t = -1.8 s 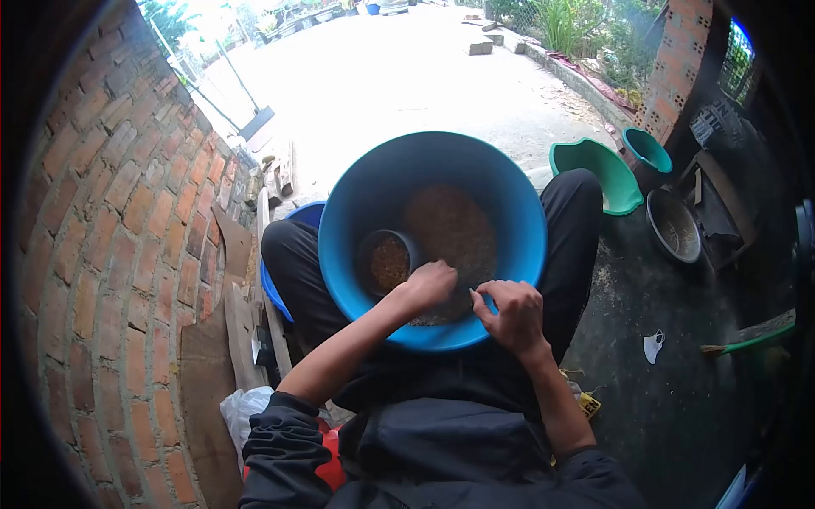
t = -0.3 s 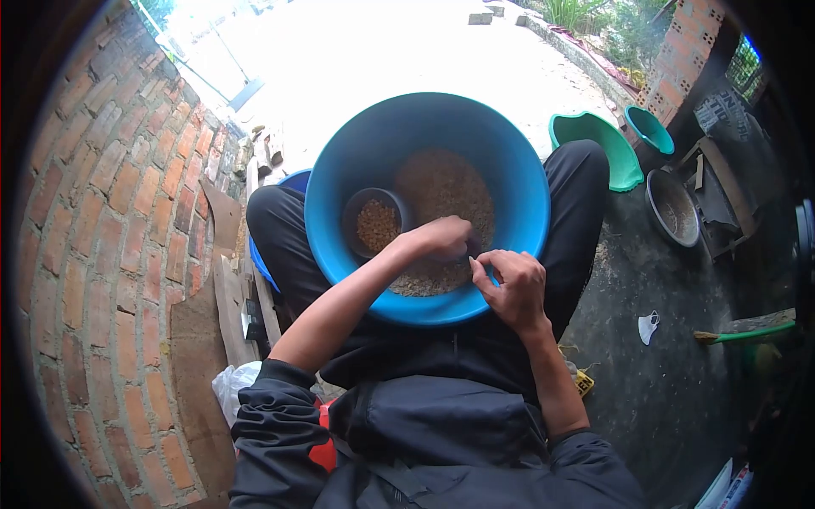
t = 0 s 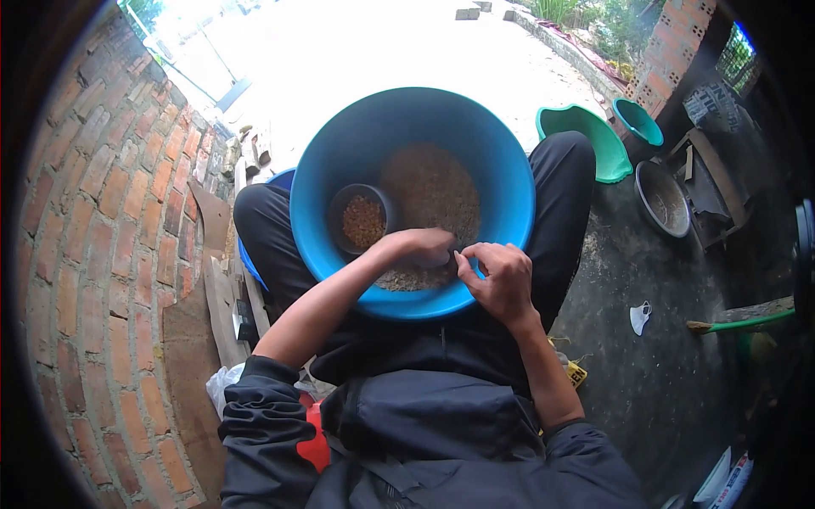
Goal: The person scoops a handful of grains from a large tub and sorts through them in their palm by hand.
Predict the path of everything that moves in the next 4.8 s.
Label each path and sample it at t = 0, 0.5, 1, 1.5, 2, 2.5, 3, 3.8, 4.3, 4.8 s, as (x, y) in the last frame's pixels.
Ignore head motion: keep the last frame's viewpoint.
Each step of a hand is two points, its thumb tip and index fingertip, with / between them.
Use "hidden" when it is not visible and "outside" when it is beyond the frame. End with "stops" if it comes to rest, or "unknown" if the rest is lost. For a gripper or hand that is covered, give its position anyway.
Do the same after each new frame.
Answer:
left hand: (443, 269)/(438, 268) (441, 248)/(452, 248) (419, 253)/(434, 261) (421, 249)/(435, 252) (454, 257)/(455, 256) (461, 266)/(446, 275) (459, 242)/(448, 259) (423, 246)/(423, 240) (423, 244)/(425, 234) (400, 235)/(421, 234)

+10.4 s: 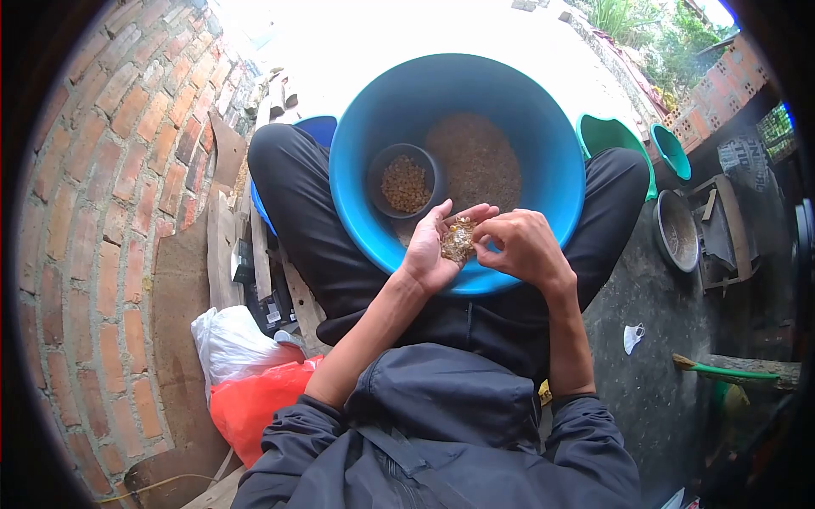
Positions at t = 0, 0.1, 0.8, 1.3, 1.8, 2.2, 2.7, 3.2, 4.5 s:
right hand: (483, 245)/(482, 239) (483, 244)/(481, 236) (480, 227)/(477, 217) (478, 233)/(472, 223) (488, 234)/(485, 229) (429, 171)/(425, 160) (473, 208)/(468, 200) (451, 232)/(451, 221) (479, 237)/(479, 230)

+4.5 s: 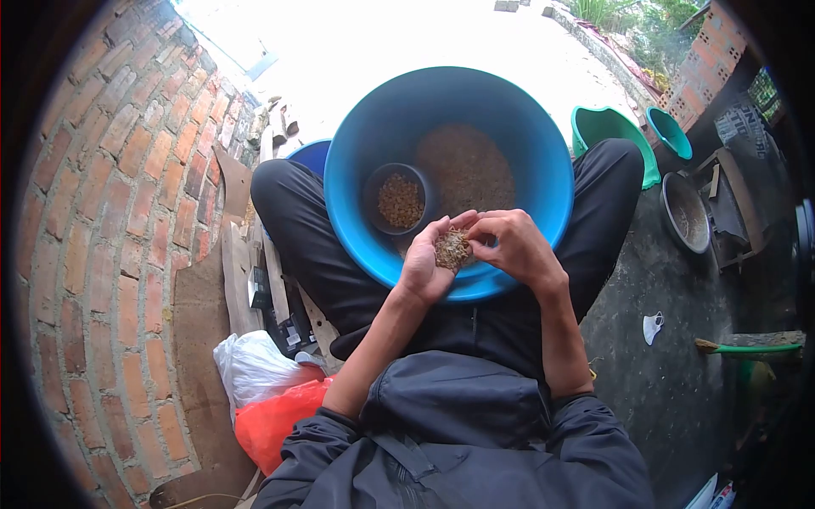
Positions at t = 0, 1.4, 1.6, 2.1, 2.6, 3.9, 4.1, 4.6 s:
right hand: (475, 244)/(475, 237) (474, 240)/(470, 231) (470, 240)/(467, 235) (443, 205)/(438, 190) (463, 233)/(455, 223) (456, 239)/(452, 231) (452, 254)/(446, 244) (450, 251)/(444, 244)

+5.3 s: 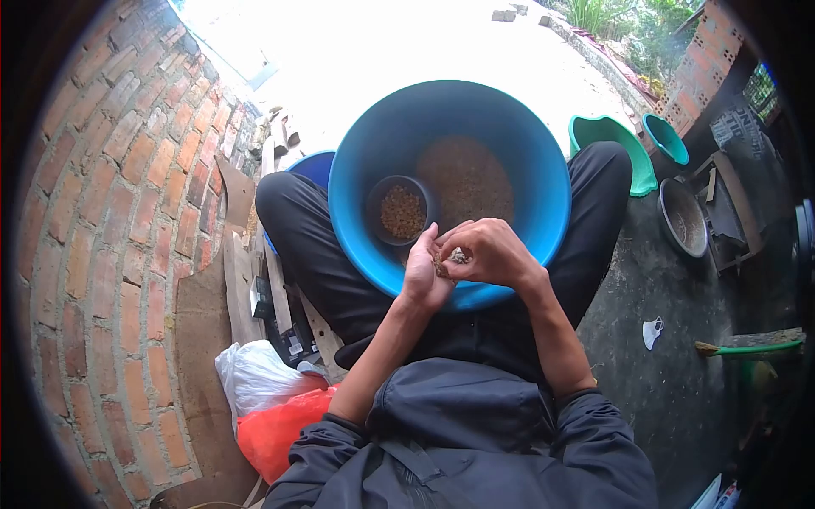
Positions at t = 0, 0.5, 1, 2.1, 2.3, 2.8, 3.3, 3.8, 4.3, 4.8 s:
right hand: (451, 265)/(447, 256) (450, 263)/(444, 254) (453, 265)/(449, 253) (454, 275)/(441, 266) (455, 277)/(442, 268) (453, 276)/(441, 271) (454, 274)/(444, 268) (455, 281)/(450, 275) (458, 280)/(450, 275) (449, 271)/(441, 264)

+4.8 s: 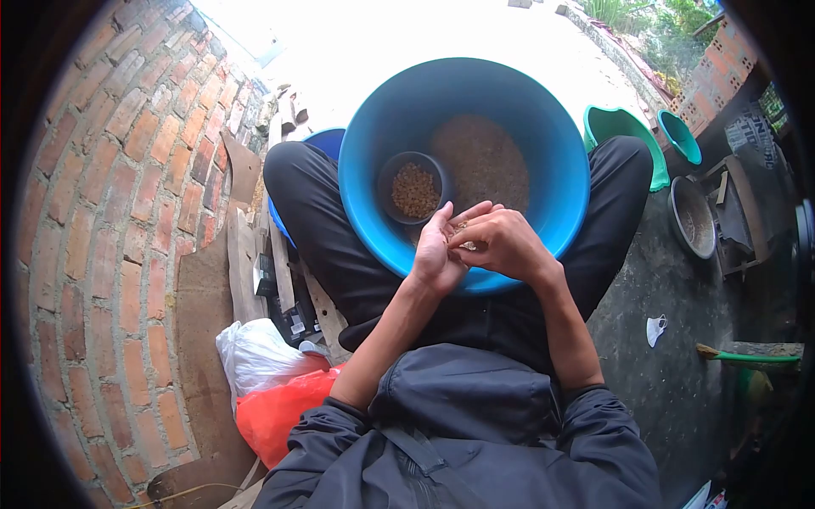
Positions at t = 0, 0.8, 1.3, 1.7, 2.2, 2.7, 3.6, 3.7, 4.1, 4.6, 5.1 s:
handful of mixed grains: (461, 237) (463, 244) (462, 244) (466, 241) (461, 242) (460, 241) (469, 246) stops
left hand: (448, 201)/(491, 203) (446, 202)/(491, 204) (446, 204)/(484, 204) (451, 206)/(484, 204) (452, 203)/(492, 202) (441, 199)/(486, 198) (460, 208)/(500, 210) (461, 209)/(500, 211) (459, 204)/(503, 214) (453, 203)/(497, 204) (456, 202)/(500, 206)
right hand: (463, 253)/(455, 245) (464, 256)/(455, 247) (470, 250)/(461, 240) (454, 186)/(458, 176) (467, 251)/(456, 233) (479, 241)/(479, 234) (492, 245)/(486, 238) (490, 245)/(487, 237) (495, 240)/(495, 238) (500, 232)/(496, 235) (490, 241)/(489, 232)

